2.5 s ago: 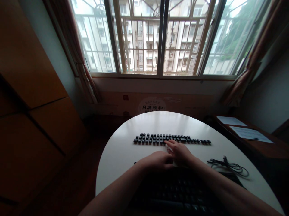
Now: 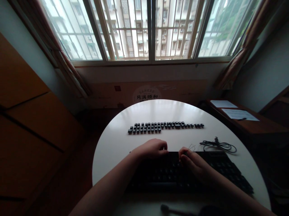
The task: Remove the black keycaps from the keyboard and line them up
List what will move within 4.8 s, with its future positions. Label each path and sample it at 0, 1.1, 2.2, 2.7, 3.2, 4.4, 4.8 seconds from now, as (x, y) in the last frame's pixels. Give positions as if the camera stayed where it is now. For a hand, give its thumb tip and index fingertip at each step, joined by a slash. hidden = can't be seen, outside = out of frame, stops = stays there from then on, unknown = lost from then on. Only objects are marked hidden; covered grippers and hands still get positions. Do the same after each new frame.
wire keycap puller: (186, 153) (191, 151) (184, 157) (191, 152) (192, 151) (183, 166) (181, 167)
black keycap: hidden (179, 152) (167, 146) (164, 141) (167, 144) (173, 155) (173, 155)
left hand: (167, 153)/(166, 153) (167, 153)/(166, 153) (167, 151)/(168, 149) (164, 146)/(164, 146) (168, 150)/(164, 150) (173, 161)/(170, 159) (174, 162)/(170, 161)
right hand: (181, 156)/(180, 160) (193, 148)/(190, 153) (182, 158)/(178, 160) (188, 151)/(184, 154) (193, 153)/(182, 150) (181, 162)/(175, 160) (179, 164)/(173, 162)

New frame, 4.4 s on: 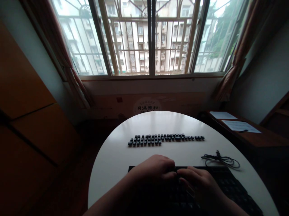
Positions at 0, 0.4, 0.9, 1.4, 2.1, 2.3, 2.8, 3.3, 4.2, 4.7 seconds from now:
left hand: (175, 177)/(172, 175) (176, 178)/(172, 177) (176, 179)/(172, 177) (175, 179)/(172, 177) (177, 182)/(176, 181) (177, 181)/(177, 180) (176, 179)/(176, 178) (176, 176)/(174, 178) stops

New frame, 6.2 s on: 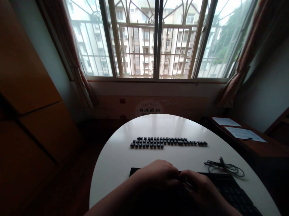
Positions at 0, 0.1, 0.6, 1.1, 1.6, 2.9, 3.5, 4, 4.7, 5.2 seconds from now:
wire keycap puller: (186, 183) (186, 183) (186, 183) (186, 183) (186, 184) (187, 183) (188, 180) (192, 178) (179, 142) (172, 148)
black keycap: hidden hidden hidden hidden hidden hidden (180, 172) (184, 176) (171, 141) (166, 147)
left hand: (178, 186)/(177, 184) (178, 186)/(177, 184) (178, 186)/(178, 185) (177, 187)/(177, 185) (177, 187)/(177, 186) (178, 186)/(178, 184) (179, 177)/(178, 179) (160, 166)/(155, 171) (164, 170)/(158, 171) (163, 170)/(158, 172)
right hand: (184, 185)/(181, 184) (184, 185)/(181, 184) (184, 186)/(181, 185) (184, 186)/(182, 186) (184, 186)/(182, 186) (184, 186)/(180, 184) (185, 182)/(181, 177) (185, 180)/(184, 176) (173, 144)/(173, 142) (168, 150)/(167, 147)

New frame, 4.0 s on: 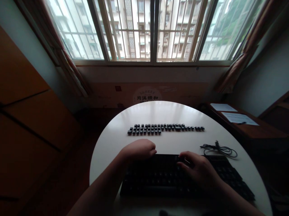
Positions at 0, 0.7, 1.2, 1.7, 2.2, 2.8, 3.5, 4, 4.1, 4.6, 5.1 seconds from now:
wire keycap puller: (186, 161) (175, 128) (168, 134) (169, 134) (168, 134) (168, 134) (168, 128) (182, 156) (181, 154) (188, 161) (185, 162)
black keycap: (179, 159) (167, 128) (162, 133) stops
right hand: (180, 163)/(179, 159) (169, 130)/(169, 128) (165, 135)/(163, 133) (165, 135)/(162, 130) (165, 135)/(163, 134) (165, 134)/(164, 134) (166, 124)/(165, 127) (187, 155)/(181, 156) (185, 156)/(180, 158) (186, 153)/(187, 166) (183, 158)/(189, 170)

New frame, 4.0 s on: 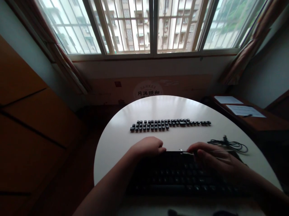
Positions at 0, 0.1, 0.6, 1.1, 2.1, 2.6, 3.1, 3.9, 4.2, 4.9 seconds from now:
wire keycap puller: (191, 154) (189, 151) (197, 158) (194, 159) (202, 155) (196, 160) (205, 151) (193, 170) (193, 168) (178, 123)
black keycap: hidden hidden hidden hidden (189, 155) (178, 151) (180, 156) (185, 165) (179, 146) (172, 123)
left hand: (166, 151)/(160, 153) (166, 151)/(160, 153) (166, 150)/(159, 152) (166, 150)/(160, 152) (166, 150)/(158, 152) (177, 151)/(172, 152) (176, 148)/(171, 150) (187, 173)/(185, 170) (189, 169)/(184, 169) (167, 153)/(161, 153)
right hand: (197, 153)/(189, 153) (194, 153)/(188, 155) (194, 150)/(196, 163) (191, 155)/(198, 167) (203, 142)/(202, 155) (191, 160)/(185, 161) (202, 150)/(197, 153) (191, 169)/(189, 167) (188, 167)/(186, 166) (175, 127)/(174, 127)

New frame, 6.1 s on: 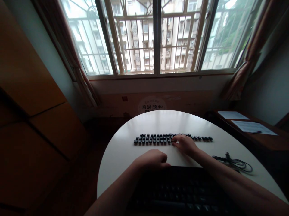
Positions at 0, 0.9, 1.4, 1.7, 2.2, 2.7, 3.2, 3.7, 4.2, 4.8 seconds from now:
wire keycap puller: (178, 142) (199, 142) (204, 176) (203, 175) (202, 176) (200, 182) (212, 175) (210, 193) (216, 186) hidden
black keycap: hidden hidden hidden hidden hidden (191, 180) (193, 170) (185, 175) hidden hidden
left hand: (170, 168)/(164, 167) (170, 168)/(163, 167) (170, 168)/(164, 167) (170, 168)/(164, 167) (170, 168)/(164, 166) (171, 168)/(165, 166) (170, 168)/(165, 166) (186, 180)/(184, 177) (185, 178)/(183, 176) (190, 193)/(188, 190)
right hand: (174, 143)/(172, 143) (204, 135)/(190, 139) (200, 174)/(200, 178) (199, 172)/(198, 176) (198, 172)/(197, 177) (197, 181)/(196, 185) (205, 169)/(203, 172) (199, 188)/(193, 193) (218, 183)/(202, 178) (196, 193)/(189, 187)

